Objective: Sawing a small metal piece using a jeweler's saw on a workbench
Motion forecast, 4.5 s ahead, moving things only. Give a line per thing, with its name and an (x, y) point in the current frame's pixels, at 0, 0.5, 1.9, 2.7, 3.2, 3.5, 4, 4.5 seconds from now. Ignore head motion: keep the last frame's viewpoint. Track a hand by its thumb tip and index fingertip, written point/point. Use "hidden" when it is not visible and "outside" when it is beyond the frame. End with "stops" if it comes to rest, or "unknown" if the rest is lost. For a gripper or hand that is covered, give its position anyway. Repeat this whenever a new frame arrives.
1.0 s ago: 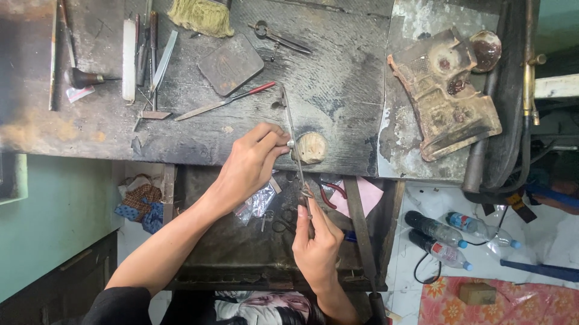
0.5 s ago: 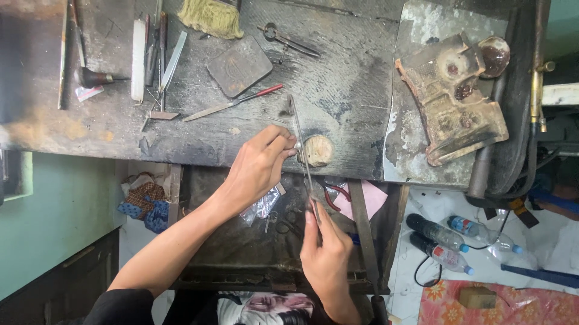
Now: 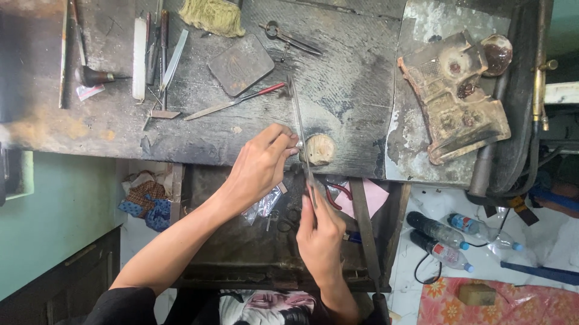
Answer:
jeweler's saw: (303, 152) (306, 170) (311, 158) (310, 164) (311, 169) (311, 170) (311, 169) (308, 167)
right hand: (305, 201)/(307, 184) (308, 222)/(311, 205) (306, 204)/(308, 186) (308, 214)/(310, 195) (311, 216)/(311, 199) (311, 218)/(313, 200) (311, 216)/(314, 196) (316, 212)/(318, 192)

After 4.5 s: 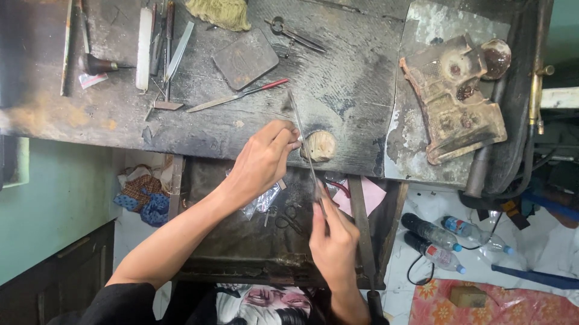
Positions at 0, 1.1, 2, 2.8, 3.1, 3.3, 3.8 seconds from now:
jeweler's saw: (309, 162) (307, 152) (306, 155) (333, 170) (349, 166) stops
small silver ring: (300, 138) (301, 138) (301, 139) (302, 137) (299, 140) (296, 139) (287, 137)
left hand: (294, 141)/(290, 143) (294, 141)/(290, 143) (295, 140)/(290, 145) (296, 142)/(290, 142) (300, 142)/(301, 139) (301, 144)/(296, 141) (294, 147)/(293, 129)
right hand: (316, 207)/(318, 188) (313, 200)/(317, 187) (311, 200)/(315, 179) (324, 216)/(330, 197) (332, 207)/(337, 190) (334, 207)/(338, 191) (331, 206)/(331, 200)

